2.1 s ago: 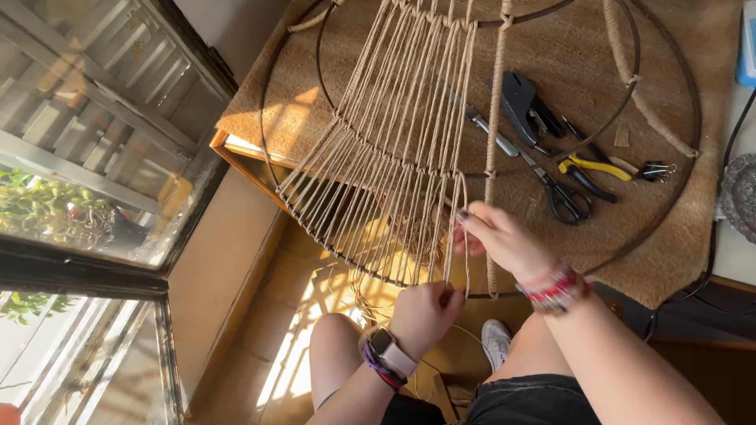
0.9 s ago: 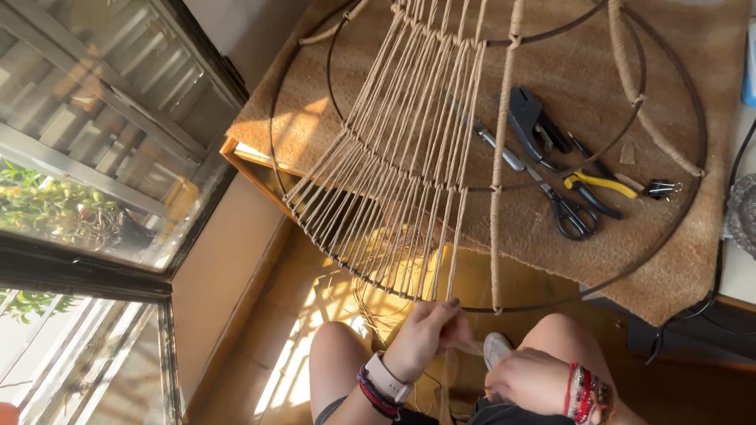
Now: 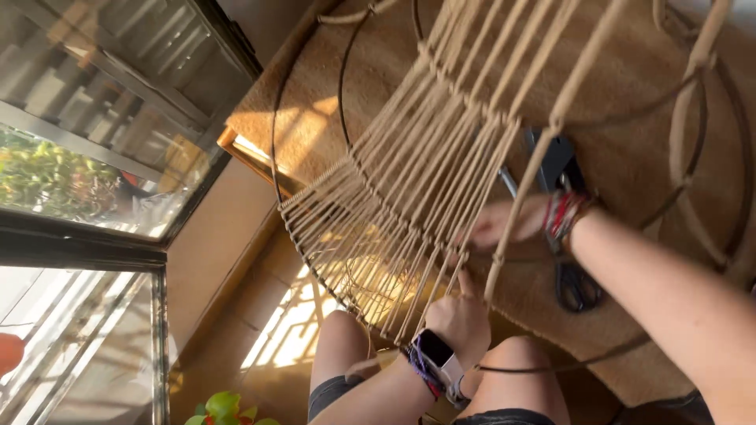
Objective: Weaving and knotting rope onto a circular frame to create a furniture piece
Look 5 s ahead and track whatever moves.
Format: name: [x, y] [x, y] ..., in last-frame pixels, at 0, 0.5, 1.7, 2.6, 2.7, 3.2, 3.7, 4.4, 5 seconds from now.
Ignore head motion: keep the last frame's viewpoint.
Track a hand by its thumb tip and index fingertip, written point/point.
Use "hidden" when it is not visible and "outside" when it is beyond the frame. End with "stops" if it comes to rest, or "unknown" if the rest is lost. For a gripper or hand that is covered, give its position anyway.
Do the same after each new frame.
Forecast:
beige rope strand: [467, 242] [487, 143] [510, 208] [494, 188] [564, 235] [516, 229] [478, 236] [438, 280] [443, 270]
left hand: [480, 308]/[460, 268] [494, 212]/[491, 203] [482, 301]/[467, 327] [453, 258]/[446, 292] [453, 254]/[431, 283] [443, 297]/[420, 301] [450, 302]/[421, 307] [432, 267]/[426, 301] [430, 264]/[413, 308]
right hand: [475, 243]/[457, 248] [494, 99]/[508, 111] [577, 109]/[547, 159] [519, 92]/[510, 120] [649, 73]/[589, 105] [582, 140]/[547, 135] [498, 170]/[456, 174] [420, 333]/[423, 363] [446, 302]/[439, 283]

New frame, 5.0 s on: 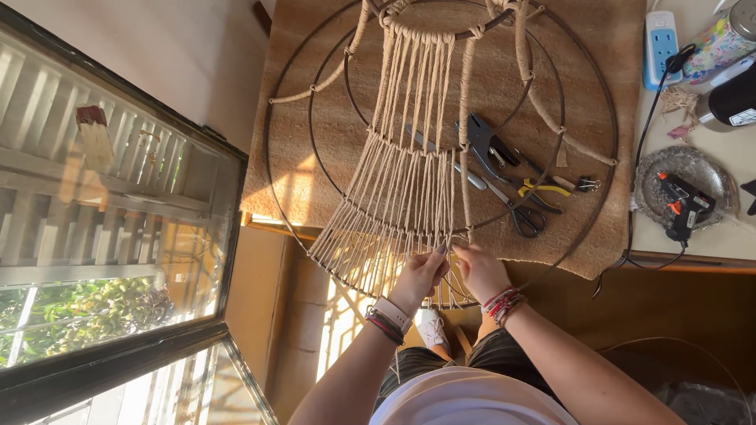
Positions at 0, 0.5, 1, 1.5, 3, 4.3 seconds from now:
beige rope strand: [450, 242] [454, 242] [453, 239] [456, 241] [476, 216] [493, 221]
left hand: [443, 246]/[444, 278] [453, 251]/[445, 277] [449, 245]/[443, 273] [453, 242]/[447, 271] [462, 256]/[452, 285] [459, 270]/[441, 283]
right hand: [459, 260]/[449, 249] [461, 244]/[453, 241] [458, 241]/[460, 247] [471, 260]/[467, 263] [486, 168]/[475, 177] [513, 158]/[499, 188]

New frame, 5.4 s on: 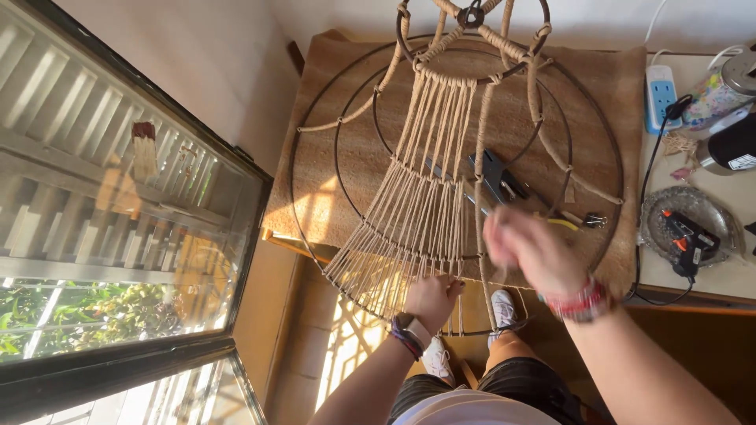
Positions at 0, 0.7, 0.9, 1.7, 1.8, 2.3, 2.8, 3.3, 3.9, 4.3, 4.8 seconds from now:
beige rope strand: [482, 242] [472, 270] [482, 240] [464, 284] [467, 276] [466, 279] [501, 260] [495, 261] [460, 281] [460, 251] [459, 202]
left hand: [462, 288]/[454, 291] [465, 282]/[485, 306] [473, 291]/[464, 307] [461, 289]/[456, 311] [461, 283]/[460, 313] [463, 286]/[465, 308] [473, 290]/[466, 309] [443, 289]/[448, 271] [455, 291]/[470, 304] [448, 293]/[458, 257] [468, 218]/[460, 199]
right hand: [499, 228]/[488, 245] [482, 344]/[488, 360] [491, 215]/[465, 224] [490, 333]/[493, 349] [482, 335]/[480, 345] [495, 336]/[485, 346] [479, 301]/[457, 291] [494, 309]/[470, 295] [486, 359]/[465, 350] [483, 298]/[463, 256] [461, 196]/[452, 194]

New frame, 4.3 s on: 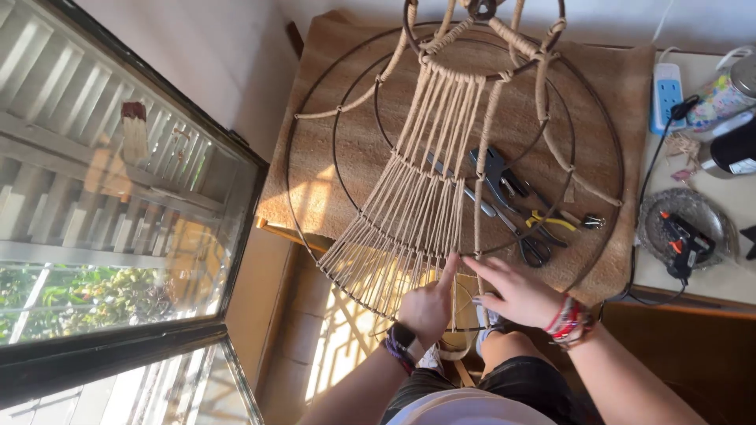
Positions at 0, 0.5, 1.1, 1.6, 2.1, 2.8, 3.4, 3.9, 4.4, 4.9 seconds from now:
beige rope strand: [457, 248] [458, 197] [465, 151] [462, 71] [478, 56] [503, 15] [508, 142] [510, 190] [500, 197] [528, 165]
left hand: [443, 290]/[455, 254] [466, 214]/[459, 195] [465, 38]/[452, 69] [479, 25]/[458, 73] [474, 25]/[469, 68] [505, 27]/[503, 61] [471, 225]/[483, 239] [486, 231]/[493, 243] [483, 233]/[485, 247] [458, 233]/[464, 248]
right hand: [479, 296]/[460, 253] [459, 191]/[451, 189] [425, 169]/[421, 162] [423, 188]/[417, 178] [443, 228]/[433, 213] [510, 175]/[493, 162] [540, 130]/[497, 136] [501, 312]/[498, 324] [502, 300]/[506, 307] [514, 193]/[495, 218]

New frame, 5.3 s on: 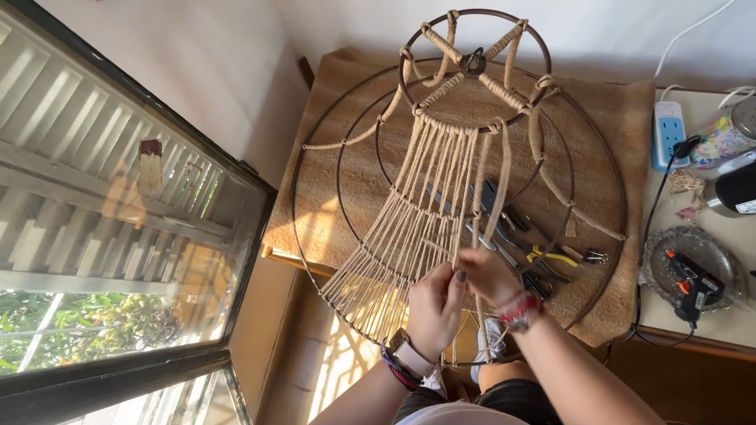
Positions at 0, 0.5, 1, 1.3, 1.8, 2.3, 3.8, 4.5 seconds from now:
beige rope strand: [494, 218] [485, 232] [486, 214] [534, 174] [516, 192] [584, 111] [520, 193] [487, 227]
left hand: [461, 273]/[459, 294] [466, 259]/[492, 276] [474, 246]/[470, 276] [468, 244]/[482, 266] [472, 247]/[496, 250] [473, 260]/[464, 267] [488, 256]/[477, 261] [484, 255]/[486, 279]
right hand: [456, 262]/[460, 280] [462, 331]/[465, 328] [486, 163]/[484, 183] [582, 41]/[552, 67] [499, 244]/[489, 238] [631, 39]/[602, 37] [532, 226]/[498, 206] [499, 324]/[520, 344]

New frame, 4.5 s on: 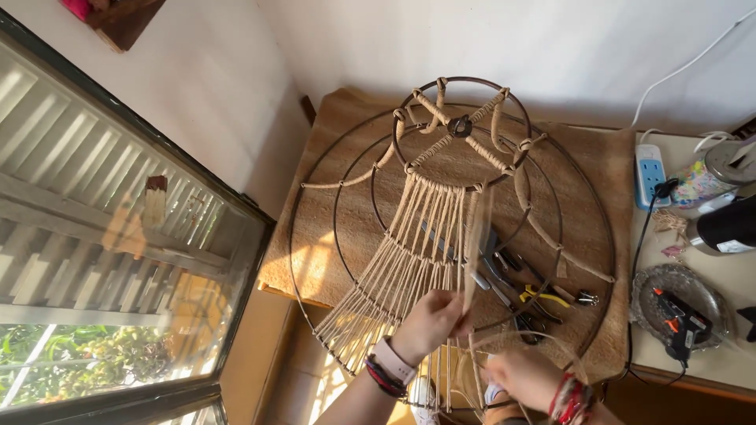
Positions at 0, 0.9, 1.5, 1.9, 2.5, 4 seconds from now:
beige rope strand: [471, 272] [514, 270] [477, 264] [475, 269] [495, 275] [447, 264]
left hand: [467, 300]/[469, 324] [471, 308]/[469, 310] [456, 300]/[471, 300] [456, 294]/[457, 294] [464, 309]/[467, 313] [441, 301]/[431, 278]
right hand: [484, 368]/[505, 389] [492, 329]/[468, 308] [497, 350]/[492, 362] [476, 331]/[468, 342] [481, 359]/[485, 372] [501, 320]/[474, 312]

